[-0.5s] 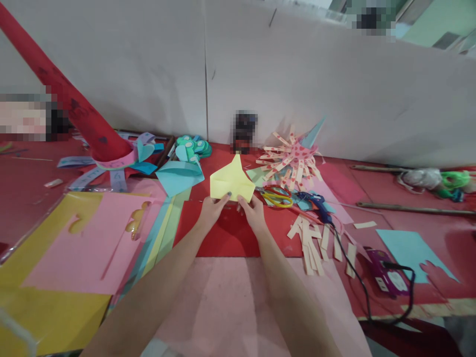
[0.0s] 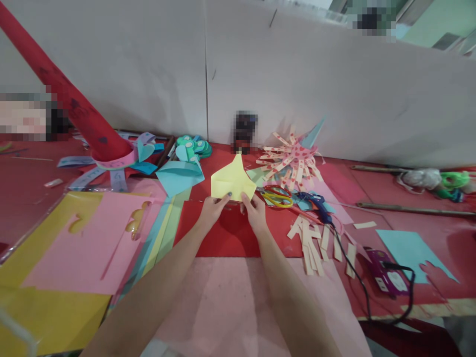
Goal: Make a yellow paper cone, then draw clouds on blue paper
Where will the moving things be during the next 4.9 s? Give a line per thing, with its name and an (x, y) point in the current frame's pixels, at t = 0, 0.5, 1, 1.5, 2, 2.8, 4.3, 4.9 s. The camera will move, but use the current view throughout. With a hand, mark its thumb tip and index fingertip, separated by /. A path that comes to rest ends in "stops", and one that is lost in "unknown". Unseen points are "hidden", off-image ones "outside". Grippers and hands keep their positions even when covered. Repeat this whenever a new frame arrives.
left hand: (232, 194)/(232, 195) (226, 189)/(229, 195) (223, 187)/(227, 193) (219, 185)/(227, 195) (219, 186)/(225, 198) (214, 188)/(221, 184) (205, 180)/(221, 183) (206, 182)/(213, 178)
right hand: (244, 194)/(243, 204) (242, 194)/(241, 201) (246, 193)/(244, 204) (246, 192)/(246, 204) (247, 193)/(246, 204) (248, 191)/(243, 201) (248, 197)/(244, 194) (249, 196)/(246, 194)

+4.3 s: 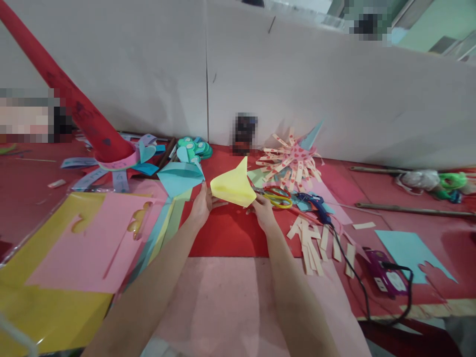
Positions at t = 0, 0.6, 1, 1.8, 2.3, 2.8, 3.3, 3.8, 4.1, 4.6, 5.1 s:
folded yellow paper: (234, 185) (236, 185) (235, 186) (235, 203) (235, 202) (230, 206) (231, 204) (234, 207) stops
left hand: (205, 180)/(222, 183) (207, 182)/(214, 179) (205, 180)/(226, 185) (226, 207)/(231, 187) (225, 203)/(227, 181) (226, 191)/(227, 186) (231, 200)/(228, 195) (233, 205)/(232, 199) (232, 205)/(230, 199) (230, 198)/(228, 202) (231, 203)/(231, 198)
right hand: (248, 197)/(245, 195) (249, 197)/(246, 195) (248, 198)/(244, 194) (251, 193)/(246, 191) (246, 196)/(243, 192) (240, 201)/(237, 198) (242, 199)/(239, 196) (244, 197)/(242, 197) (240, 204)/(239, 199) stops

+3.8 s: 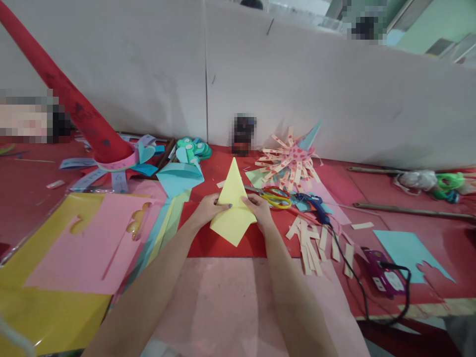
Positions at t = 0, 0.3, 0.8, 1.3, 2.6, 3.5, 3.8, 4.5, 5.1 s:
folded yellow paper: (234, 207) (233, 208) (235, 206) (235, 207) (232, 197) (231, 202) (234, 209) stops
left hand: (233, 206)/(231, 200) (231, 205)/(229, 199) (229, 199)/(227, 203) (230, 203)/(230, 198) (224, 195)/(222, 192) (229, 200)/(227, 198) (231, 204)/(230, 201) (233, 203)/(232, 199) (227, 195)/(223, 195)
right hand: (243, 198)/(241, 198) (239, 204)/(238, 199) (242, 202)/(241, 197) (242, 203)/(241, 196) (248, 197)/(251, 183) (249, 198)/(244, 199) (243, 206)/(239, 205) stops

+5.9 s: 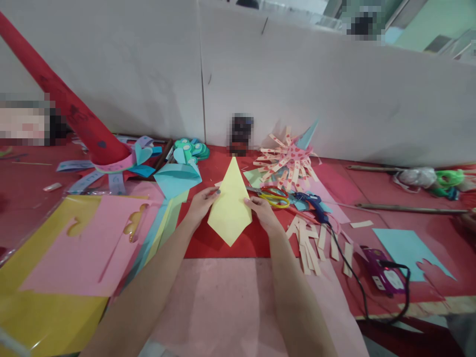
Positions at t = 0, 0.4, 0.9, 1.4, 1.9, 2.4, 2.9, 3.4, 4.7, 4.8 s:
scissors with yellow and red handles: (267, 197) (267, 197) (267, 197) (267, 197) (267, 197) (267, 197) (266, 195) (264, 195) (282, 180) (283, 181)
light green paper scrap: (254, 178) (254, 178) (254, 178) (254, 178) (254, 178) (254, 178) (254, 178) (254, 178) (265, 175) (265, 175)
left hand: (221, 191)/(219, 189) (227, 202)/(227, 198) (227, 205)/(226, 199) (227, 202)/(225, 197) stops
right hand: (244, 200)/(246, 207) (240, 202)/(243, 208) (251, 193)/(248, 199) (263, 188)/(261, 196) (279, 186)/(271, 194) (291, 187)/(282, 195) (281, 188)/(274, 195) (264, 198)/(265, 199) (290, 190)/(287, 193) (291, 190)/(287, 193)

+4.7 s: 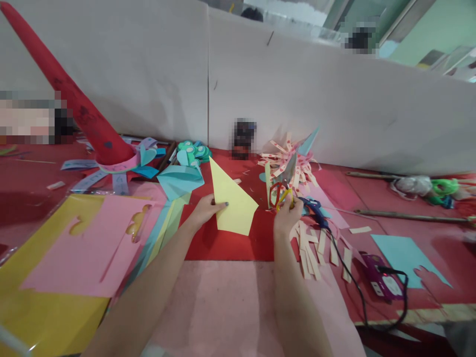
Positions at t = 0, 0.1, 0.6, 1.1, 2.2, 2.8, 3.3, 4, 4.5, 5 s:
folded yellow paper: (233, 203) (233, 203) (233, 204) (233, 203) (230, 200) (214, 183) (215, 184) stops
scissors with yellow and red handles: (285, 184) (286, 185) (285, 183) (295, 181) (280, 182) (254, 185) (275, 182) hidden hidden hidden
light green paper scrap: (268, 179) (268, 180) (267, 180) (272, 178) (257, 177) (249, 178) (256, 178) hidden hidden (257, 186)
left hand: (228, 204)/(228, 198) (229, 204)/(228, 198) (229, 204)/(228, 199) (229, 204)/(228, 199) (227, 201)/(227, 196) (217, 192)/(217, 188) (217, 192)/(219, 190) (218, 192)/(218, 184) (217, 193)/(218, 186) (218, 192)/(215, 188)
right hand: (292, 194)/(288, 197) (292, 194)/(289, 197) (284, 192)/(280, 195) (294, 197)/(288, 196) (290, 193)/(279, 186) (269, 194)/(257, 201) (289, 195)/(273, 200) unknown

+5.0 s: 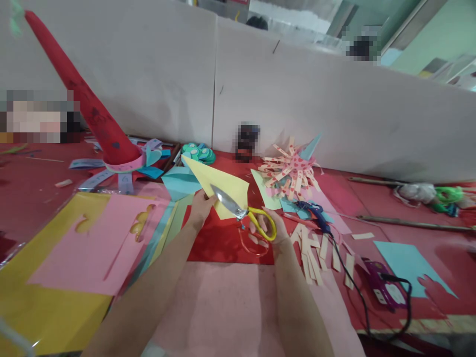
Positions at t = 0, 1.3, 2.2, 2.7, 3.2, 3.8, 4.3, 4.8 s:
folded yellow paper: (222, 187) hidden (208, 181) (209, 181) (207, 181) (211, 181) (209, 183) (210, 169)
scissors with yellow and red handles: hidden (239, 212) (242, 208) (239, 211) (262, 196) (276, 197) (257, 203) (256, 202)

